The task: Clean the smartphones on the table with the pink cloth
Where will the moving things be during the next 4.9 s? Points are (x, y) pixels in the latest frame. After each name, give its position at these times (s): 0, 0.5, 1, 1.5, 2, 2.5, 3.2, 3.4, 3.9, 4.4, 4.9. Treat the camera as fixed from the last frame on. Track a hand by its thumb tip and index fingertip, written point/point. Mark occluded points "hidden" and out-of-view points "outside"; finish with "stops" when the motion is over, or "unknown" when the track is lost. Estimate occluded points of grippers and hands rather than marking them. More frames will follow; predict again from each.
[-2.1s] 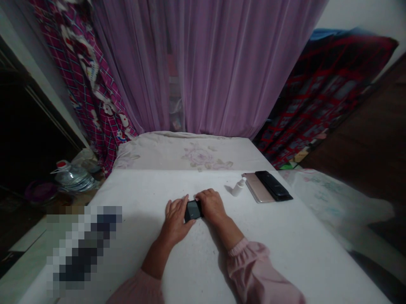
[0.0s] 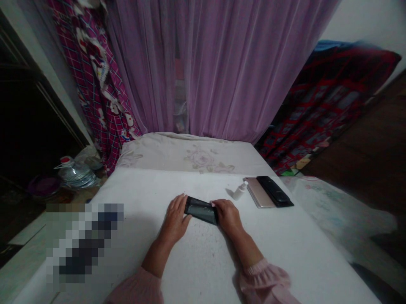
small pink cloth: (213, 203) (206, 217) (201, 196) (213, 200) (196, 211) (205, 207) (201, 207) (211, 199) (208, 196) (204, 195) (213, 207)
left hand: (187, 214)/(189, 196) (200, 227)/(187, 202) (202, 229)/(189, 199) (190, 219)/(186, 197) stops
right hand: (217, 206)/(211, 203) (212, 220)/(203, 214) (204, 197)/(199, 194) (217, 203)/(212, 199) (202, 213)/(193, 209) (209, 212)/(202, 206) (204, 211)/(198, 206) (214, 202)/(208, 199) (211, 198)/(205, 198) (207, 198)/(203, 197) (217, 210)/(211, 207)

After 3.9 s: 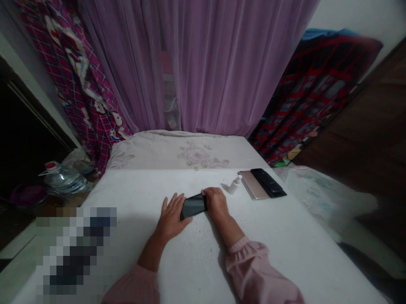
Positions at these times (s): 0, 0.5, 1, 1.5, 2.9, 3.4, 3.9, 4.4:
small pink cloth: (203, 193) (200, 192) (209, 203) (203, 192) (196, 198) (206, 197) (201, 198) (198, 202)
right hand: (206, 194)/(200, 194) (203, 194)/(198, 194) (213, 205)/(207, 203) (207, 193)/(202, 192) (200, 197)/(194, 198) (211, 198)/(204, 197) (205, 199)/(199, 197) (200, 203)/(193, 201)

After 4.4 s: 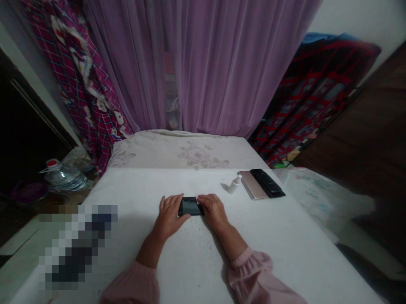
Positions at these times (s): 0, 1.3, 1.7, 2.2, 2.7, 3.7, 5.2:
small pink cloth: (198, 201) (196, 211) (205, 211) (198, 211) (211, 210) (207, 198) (206, 200)
right hand: (200, 202)/(194, 200) (198, 215)/(192, 213) (208, 214)/(202, 212) (200, 214)/(196, 214) (213, 213)/(209, 212) (209, 197)/(206, 197) (209, 202)/(204, 202)

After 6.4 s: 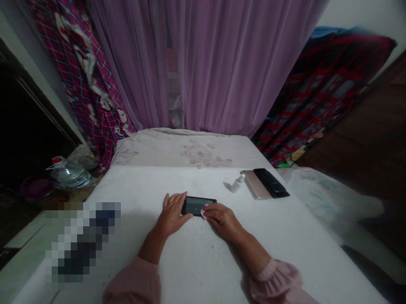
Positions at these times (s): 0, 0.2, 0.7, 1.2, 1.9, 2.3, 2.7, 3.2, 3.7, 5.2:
small pink cloth: (203, 213) (213, 207) (209, 207) (206, 206) (197, 199) (207, 199) (198, 199) (213, 200) stops
left hand: (190, 213)/(188, 194) (190, 213)/(189, 194) (190, 213)/(189, 194) (192, 212)/(188, 193) (189, 218)/(186, 199) (190, 218)/(187, 200) (191, 218)/(188, 200) (191, 217)/(187, 199) (191, 217)/(187, 199) (194, 221)/(191, 202)
right hand: (206, 216)/(201, 217) (216, 208)/(211, 209) (211, 210)/(206, 210) (209, 208)/(203, 208) (197, 210)/(193, 199) (207, 207)/(204, 197) (200, 211)/(196, 198) (218, 201)/(213, 197) (214, 204)/(207, 198) (216, 200)/(211, 196)

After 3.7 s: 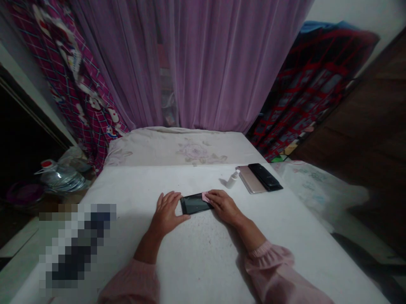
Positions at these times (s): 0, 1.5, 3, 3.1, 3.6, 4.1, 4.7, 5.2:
small pink cloth: (206, 197) (208, 196) (196, 209) (208, 202) (209, 198) (214, 203) (198, 195) (188, 208)
right hand: (209, 200)/(202, 195) (211, 197)/(207, 193) (202, 212)/(196, 208) (212, 206)/(206, 201) (212, 202)/(207, 197) (218, 206)/(213, 201) (201, 197)/(196, 194) (191, 210)/(185, 208)

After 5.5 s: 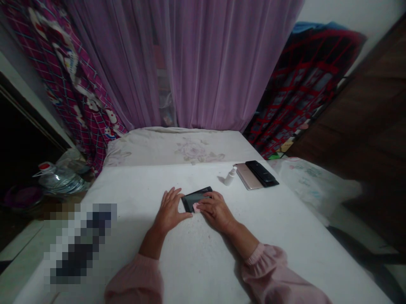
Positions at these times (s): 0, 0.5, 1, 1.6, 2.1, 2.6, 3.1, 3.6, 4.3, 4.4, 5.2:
dark gray smartphone: (199, 199) (198, 198) (197, 200) (198, 197) (194, 197) (198, 192) (198, 190) (196, 188) (191, 193) (192, 194) (193, 198)
small pink cloth: (197, 207) (190, 207) (198, 199) (213, 191) (196, 193) (192, 193) (208, 179) (209, 181) (211, 184) (213, 183) (204, 191)
left hand: (189, 215)/(185, 198) (190, 214)/(186, 198) (189, 214)/(186, 198) (190, 207)/(187, 198) (187, 200)/(188, 198) (185, 198)/(188, 197) (184, 195)/(187, 196) (182, 190)/(184, 190) (176, 193)/(180, 194) (177, 194)/(181, 194) (190, 206)/(186, 192)
right hand: (200, 210)/(196, 208) (191, 208)/(186, 208) (200, 202)/(195, 200) (217, 194)/(213, 189) (204, 197)/(199, 191) (199, 196)/(194, 191) (214, 183)/(211, 179) (211, 188)/(206, 185) (216, 188)/(212, 183) (216, 188)/(212, 182) (208, 197)/(204, 194)

